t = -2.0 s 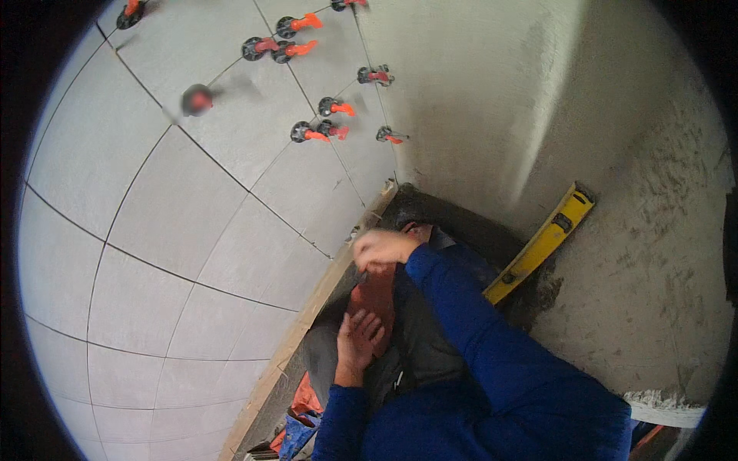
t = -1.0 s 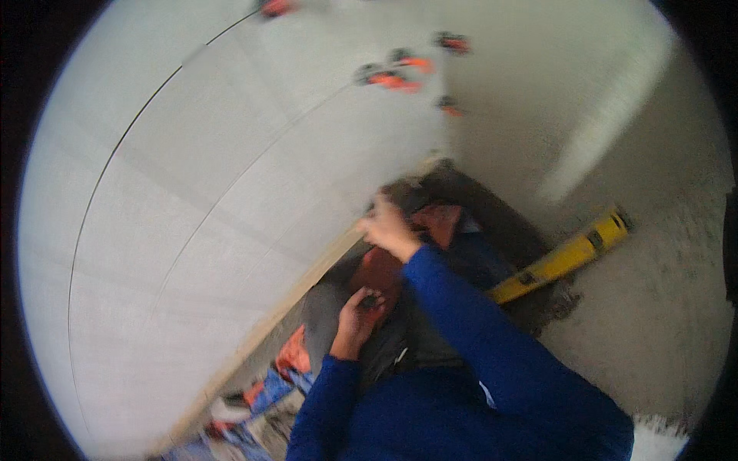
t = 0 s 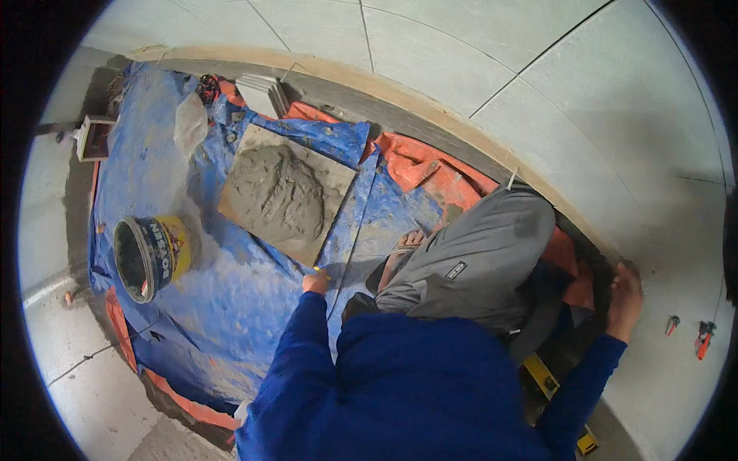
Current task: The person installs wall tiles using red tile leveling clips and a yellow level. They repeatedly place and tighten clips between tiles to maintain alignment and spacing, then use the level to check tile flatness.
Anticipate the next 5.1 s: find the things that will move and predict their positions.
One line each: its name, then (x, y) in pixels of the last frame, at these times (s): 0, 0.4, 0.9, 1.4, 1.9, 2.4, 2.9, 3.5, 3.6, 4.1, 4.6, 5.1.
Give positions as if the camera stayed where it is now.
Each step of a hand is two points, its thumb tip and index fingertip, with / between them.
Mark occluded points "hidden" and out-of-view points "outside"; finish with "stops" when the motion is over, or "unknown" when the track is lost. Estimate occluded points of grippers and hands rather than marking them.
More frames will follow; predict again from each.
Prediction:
red tile leveling clip with black base: hidden hidden hidden (510, 238) (504, 256) stops
yellow utility knife: (319, 272) (318, 268) (481, 218) (619, 254) (604, 243) (611, 239) (608, 240) (625, 256) (635, 261) (642, 249) (645, 246) (644, 241)
left hand: (323, 269)/(319, 281) (332, 272)/(332, 279) (443, 236)/(439, 236) (534, 224)/(525, 225) (526, 233)/(522, 238) (527, 236)/(526, 237) (525, 234)/(524, 235) stops
right hand: (626, 273)/(622, 266) (632, 278)/(630, 269) (532, 272)/(536, 255) (619, 261)/(618, 257) (604, 246)/(601, 242) (606, 246)/(606, 244) (607, 244)/(604, 240) (625, 258)/(627, 256) (633, 265)/(633, 264) (634, 253)/(636, 255) (639, 250)/(635, 250) (639, 249)/(631, 243)

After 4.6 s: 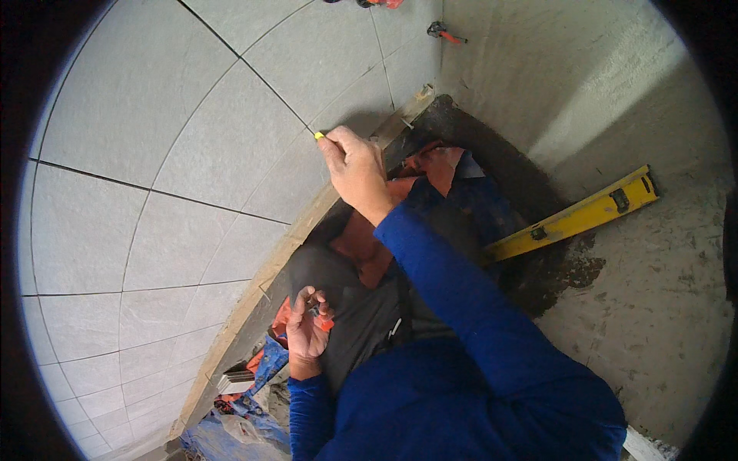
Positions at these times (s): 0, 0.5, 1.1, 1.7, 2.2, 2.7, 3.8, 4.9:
yellow utility knife: (321, 136) (321, 134) (334, 152) (368, 88) (376, 69) (361, 89) hidden (442, 33)
right hand: (324, 148)/(331, 148) (328, 144)/(329, 152) (331, 148)/(338, 150) (372, 97)/(376, 98) (376, 71)/(376, 82) (364, 91)/(363, 100) (397, 116)/(399, 118) (432, 27)/(432, 38)

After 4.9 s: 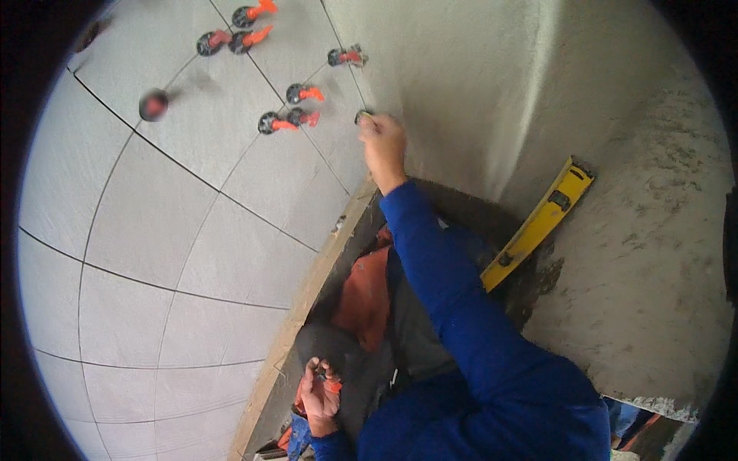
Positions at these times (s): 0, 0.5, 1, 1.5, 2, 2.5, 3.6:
yellow utility knife: (368, 118) (374, 165) (374, 167) (378, 145) (383, 124) hidden (371, 118)
right hand: (358, 116)/(363, 124) (367, 114)/(363, 124) (368, 116)/(364, 119) (369, 113)/(370, 119) (372, 115)/(374, 124) (369, 112)/(371, 121) (369, 126)/(373, 122)

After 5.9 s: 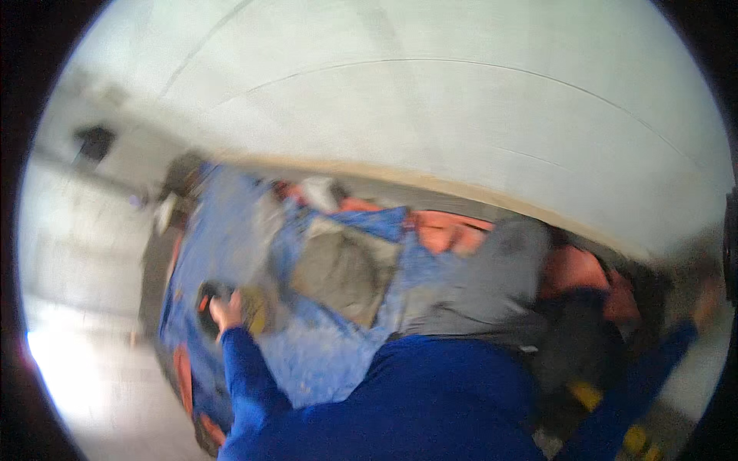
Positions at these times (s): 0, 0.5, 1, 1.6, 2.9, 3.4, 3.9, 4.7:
yellow utility knife: hidden hidden (703, 279) (699, 283) hidden (603, 395) stops
red tile leveling clip with black base: hidden (709, 265) (706, 272) (701, 280) (703, 268) stops
left hand: (214, 293)/(222, 288) (430, 252)/(432, 252) (580, 261)/(586, 263) (669, 279)/(663, 286) (702, 266)/(702, 280) (705, 260)/(705, 277) stops
right hand: (710, 278)/(717, 270) (707, 271)/(708, 271) (700, 280)/(701, 280) (698, 285)/(698, 287) (705, 276)/(695, 275) (704, 276)/(699, 278) (705, 276)/(700, 280) (707, 273)/(702, 271)

